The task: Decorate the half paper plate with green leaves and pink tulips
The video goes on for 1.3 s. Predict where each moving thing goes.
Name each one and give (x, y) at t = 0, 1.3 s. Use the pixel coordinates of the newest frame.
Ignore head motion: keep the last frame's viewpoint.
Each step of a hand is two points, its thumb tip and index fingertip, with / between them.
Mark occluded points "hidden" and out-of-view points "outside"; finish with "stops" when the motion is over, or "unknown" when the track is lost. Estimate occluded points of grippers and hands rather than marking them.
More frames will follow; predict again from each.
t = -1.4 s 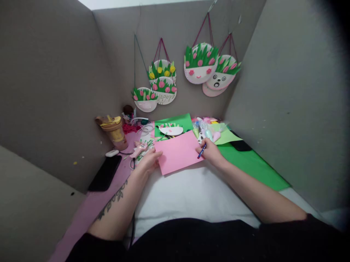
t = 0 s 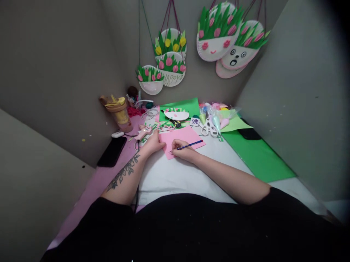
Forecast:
left hand: (164, 144)/(159, 130) (165, 153)/(164, 132)

